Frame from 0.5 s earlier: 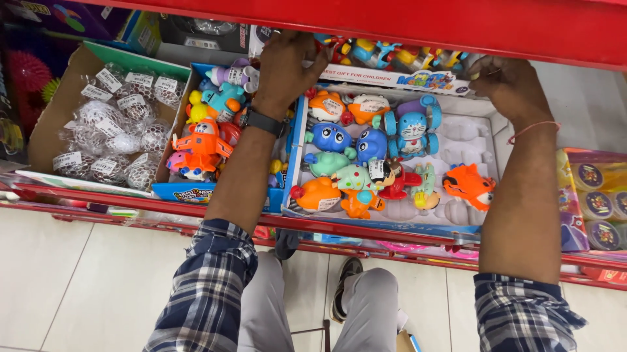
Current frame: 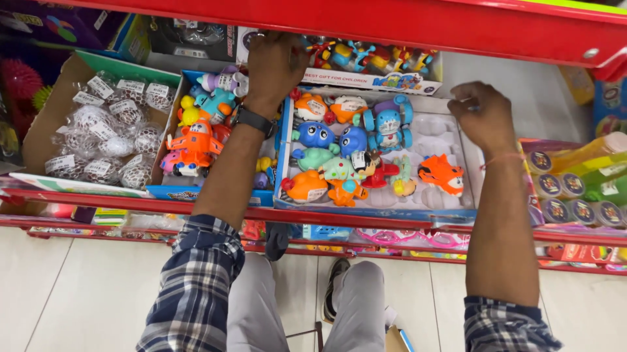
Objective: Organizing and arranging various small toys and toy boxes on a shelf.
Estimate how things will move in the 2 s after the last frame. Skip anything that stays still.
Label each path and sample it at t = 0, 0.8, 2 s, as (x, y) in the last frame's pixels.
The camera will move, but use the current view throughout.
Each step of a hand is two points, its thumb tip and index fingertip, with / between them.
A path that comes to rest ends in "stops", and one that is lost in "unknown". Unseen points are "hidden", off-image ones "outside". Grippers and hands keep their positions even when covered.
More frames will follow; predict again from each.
white display box of toy scooters: (370, 66) (364, 80) (364, 80)
blue display tray of wind-up toys: (380, 154) (391, 163) (385, 175)
left hand: (305, 55)/(299, 51) (318, 214)/(312, 205) (341, 192)/(345, 165)
right hand: (451, 107)/(455, 94) (444, 201)/(449, 209) (362, 194)/(360, 168)

